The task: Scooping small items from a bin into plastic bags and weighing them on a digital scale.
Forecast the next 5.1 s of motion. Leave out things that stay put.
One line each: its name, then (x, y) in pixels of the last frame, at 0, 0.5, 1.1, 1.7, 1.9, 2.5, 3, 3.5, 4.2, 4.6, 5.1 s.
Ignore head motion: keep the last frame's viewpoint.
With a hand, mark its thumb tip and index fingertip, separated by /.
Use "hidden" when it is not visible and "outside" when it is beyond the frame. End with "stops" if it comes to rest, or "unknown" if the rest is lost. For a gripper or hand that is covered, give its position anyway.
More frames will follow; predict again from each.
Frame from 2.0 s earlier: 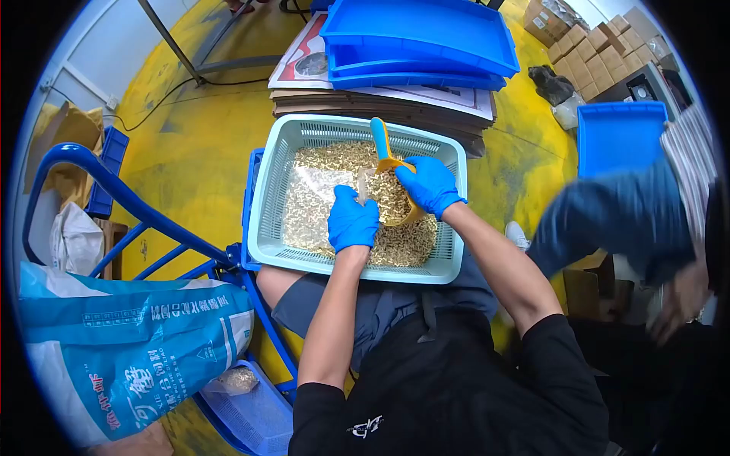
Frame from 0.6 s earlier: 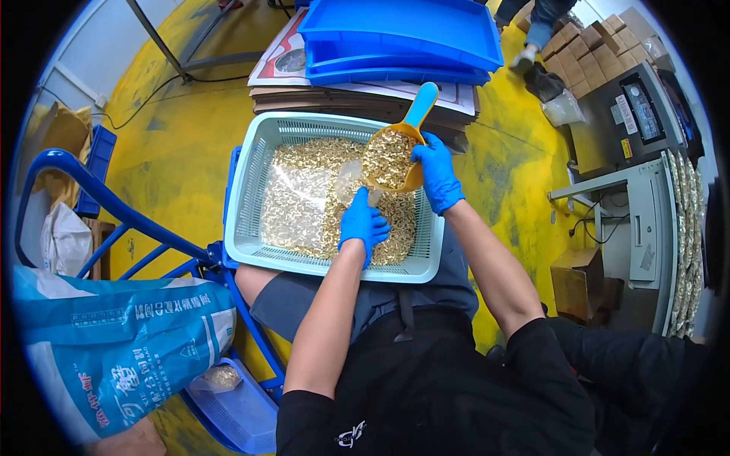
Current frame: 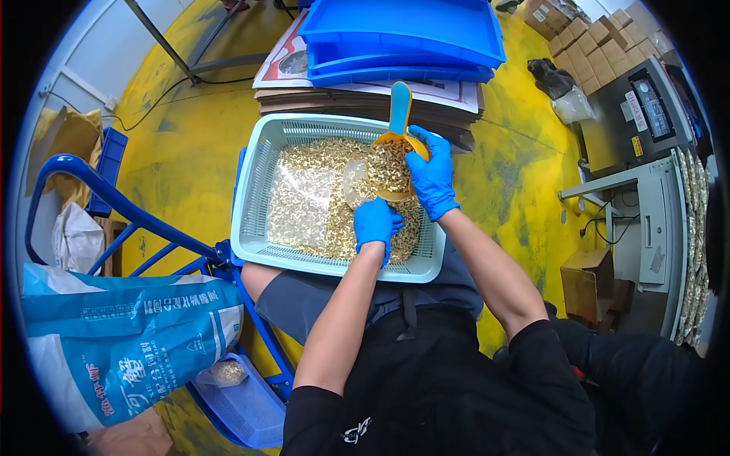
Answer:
yellow scoop with blue handle: (396, 162) (392, 160) (384, 158) (374, 155) (369, 154) (358, 162) (363, 158) (267, 217) stops
clear plastic bag: (360, 184) (362, 182) (362, 182) (361, 182) (359, 186) (354, 193) (356, 193) (341, 181) (355, 184) (364, 187) (366, 211)
left hand: (382, 196)/(395, 211) (384, 197)/(393, 208) (388, 197)/(394, 208) (385, 196)/(390, 203) (382, 195)/(389, 201) (377, 190)/(392, 197) (372, 198)/(388, 208) (347, 217)/(356, 216) (339, 183)/(333, 201) (333, 165)/(330, 188) (340, 218)/(343, 228)
right hand: (412, 156)/(416, 131) (410, 156)/(410, 128) (397, 158)/(401, 128) (382, 163)/(384, 133) (373, 168)/(377, 135) (363, 183)/(359, 147) (370, 176)/(368, 140) (261, 192)/(280, 186) (370, 174)/(374, 176) (384, 154)/(385, 173) (390, 179)/(390, 207)

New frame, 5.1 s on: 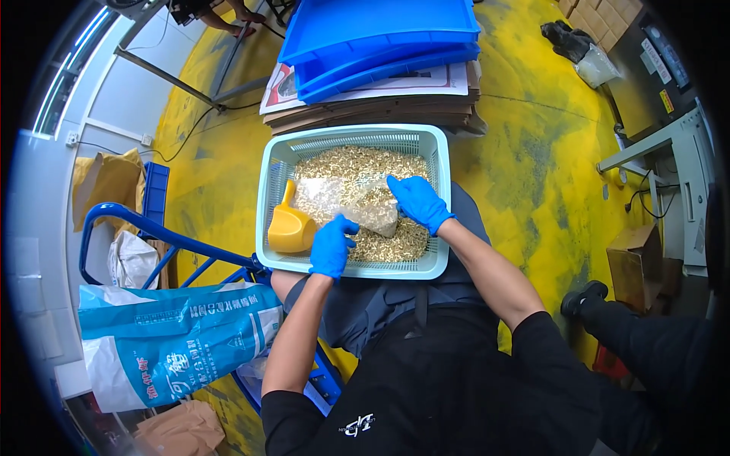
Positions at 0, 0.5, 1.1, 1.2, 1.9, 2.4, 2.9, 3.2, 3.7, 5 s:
clear plastic bag: (372, 212) (370, 209) (374, 205) (375, 202) (392, 198) (385, 199) (366, 202) (377, 222) (329, 222) (279, 379)
left hand: (347, 221)/(355, 230) (404, 254)/(374, 231) (368, 234)/(358, 237) (358, 224)/(351, 231) (386, 193)/(375, 191) (368, 186)/(350, 193) (386, 203)/(367, 233) (388, 199)/(383, 198) (327, 207)/(330, 210) (287, 381)/(295, 378)
right hand: (388, 179)/(396, 205) (388, 208)/(399, 201) (392, 216)/(400, 199) (392, 216)/(400, 200) (392, 212)/(399, 200) (396, 211)/(401, 198) (386, 221)/(383, 201) (389, 222)/(387, 206) (418, 227)/(416, 210) (430, 218)/(425, 210)

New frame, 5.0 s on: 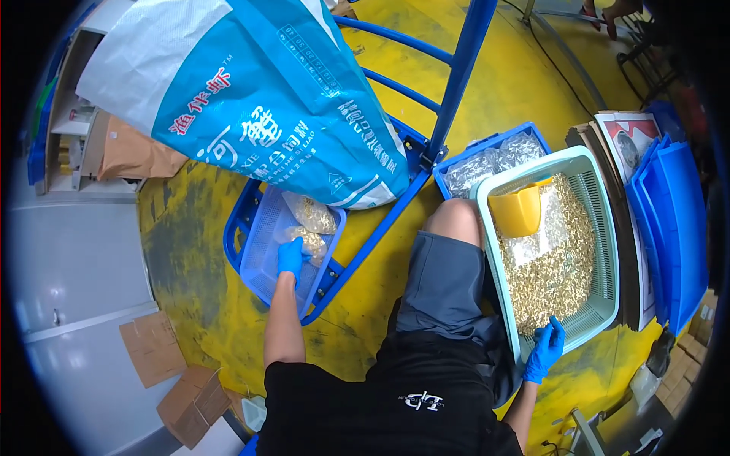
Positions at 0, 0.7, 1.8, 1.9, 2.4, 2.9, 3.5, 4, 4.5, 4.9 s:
yellow scoop with blue handle: (517, 211) (517, 211) (510, 211) (508, 215) (590, 279) (593, 283) (559, 303) (546, 300) (540, 296) (552, 317)
clear plastic bag: (541, 231) (541, 231) (541, 231) (541, 231) (541, 231) (532, 216) (524, 215) (532, 218) stops
left hand: (298, 238)/(306, 242) (260, 250)/(280, 248) (479, 254)/(482, 232) (485, 255)/(494, 237) (543, 280)/(559, 265) (541, 232)/(542, 204) (535, 242)/(539, 217) (539, 273)/(540, 255) (532, 265)/(546, 257) (545, 272)/(559, 259)
right hand: (550, 327)/(553, 318) (546, 325)/(550, 315) (517, 193)/(524, 207) (514, 194)/(516, 207) (574, 287)/(606, 276) (576, 292)/(604, 272) (548, 298)/(569, 299) (540, 288)/(554, 298) (543, 302)/(547, 301) (549, 331)/(558, 312)

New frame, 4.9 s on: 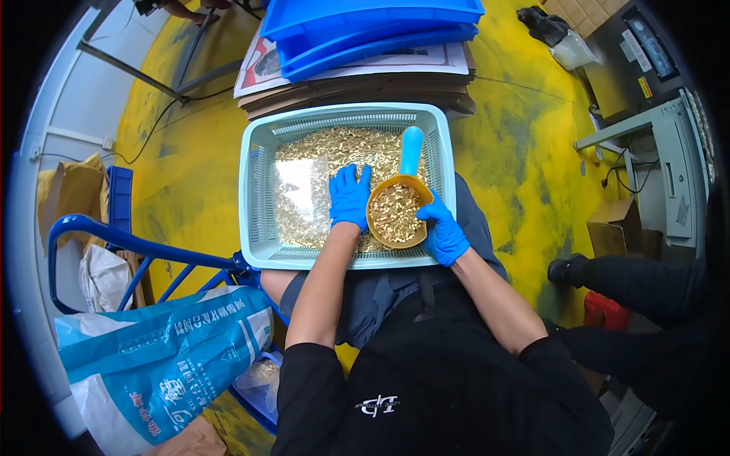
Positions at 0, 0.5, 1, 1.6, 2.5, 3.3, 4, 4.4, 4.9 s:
yellow scoop with blue handle: (399, 210) (403, 205) (406, 199) (400, 195) (392, 184) (389, 188) (400, 211) (403, 221) (393, 210)
left hand: (372, 189)/(364, 168) (411, 242)/(408, 214) (409, 242)/(406, 222) (363, 210)/(359, 208) (377, 227)/(360, 206) (341, 186)/(339, 197) (353, 146)/(309, 134) (361, 135)/(322, 134) (369, 153)/(359, 151)
right hand: (420, 212)/(410, 190) (425, 207)/(415, 184) (426, 202)/(413, 175) (419, 198)/(414, 176) (411, 189)/(405, 169) (406, 192)/(404, 171) (419, 217)/(416, 192) (422, 227)/(417, 199) (412, 218)/(405, 193)

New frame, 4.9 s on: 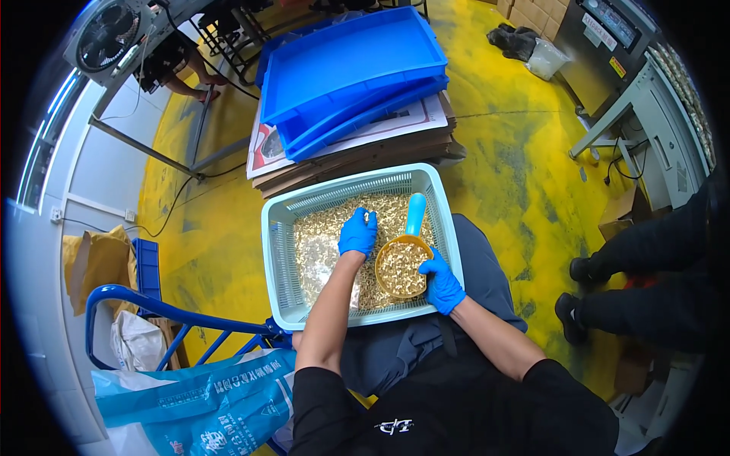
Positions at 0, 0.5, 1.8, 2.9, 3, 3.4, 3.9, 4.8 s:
yellow scoop with blue handle: (404, 264) (397, 248) (412, 265) (424, 251) (420, 252) (421, 252) (419, 265) (400, 276)
clear plastic bag: (324, 271) (324, 271) (342, 241) (343, 266) (343, 272) (356, 266) (347, 272) (335, 256)
left hand: (375, 215)/(365, 214) (379, 235)/(368, 229) (338, 280)/(339, 275) (378, 277)/(377, 276) (377, 279)/(376, 277) (385, 268)/(382, 272) (376, 285)/(373, 288) (366, 273)/(365, 287)
right hand: (422, 269)/(413, 247) (408, 252)/(403, 235) (432, 269)/(414, 247) (439, 250)/(421, 234) (435, 251)/(417, 236) (435, 247)/(412, 235) (432, 256)/(414, 245) (410, 267)/(397, 258)

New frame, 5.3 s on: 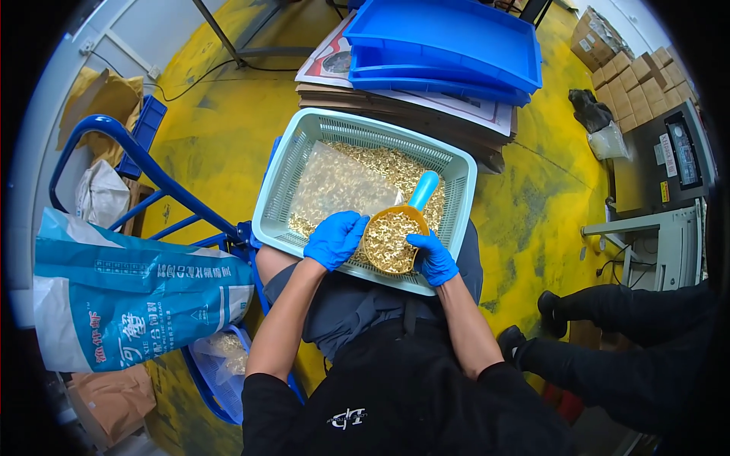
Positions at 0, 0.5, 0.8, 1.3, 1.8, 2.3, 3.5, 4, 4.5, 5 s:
yellow scoop with blue handle: (395, 238) (398, 238) (398, 233) (410, 232) (410, 234) (411, 228) (426, 219) (426, 216) (418, 211) (412, 205)
clear plastic bag: (344, 185) (348, 185) (347, 189) (360, 178) (364, 184) (375, 200) (381, 201) (380, 204) (380, 204) (377, 196)
left hand: (366, 221)/(355, 233) (368, 221)/(357, 231) (366, 226)/(355, 234) (378, 220)/(368, 229) (381, 229)/(373, 234) (383, 233)/(376, 244) (387, 225)/(383, 242) (390, 228)/(390, 245) (385, 223)/(385, 240) (380, 213)/(382, 231)
right hand: (409, 238)/(399, 219) (413, 237)/(400, 217) (413, 229)/(403, 213) (428, 232)/(415, 203) (428, 224)/(416, 207) (420, 207)/(418, 215) (405, 186)/(422, 197) (400, 181)/(422, 191) stops

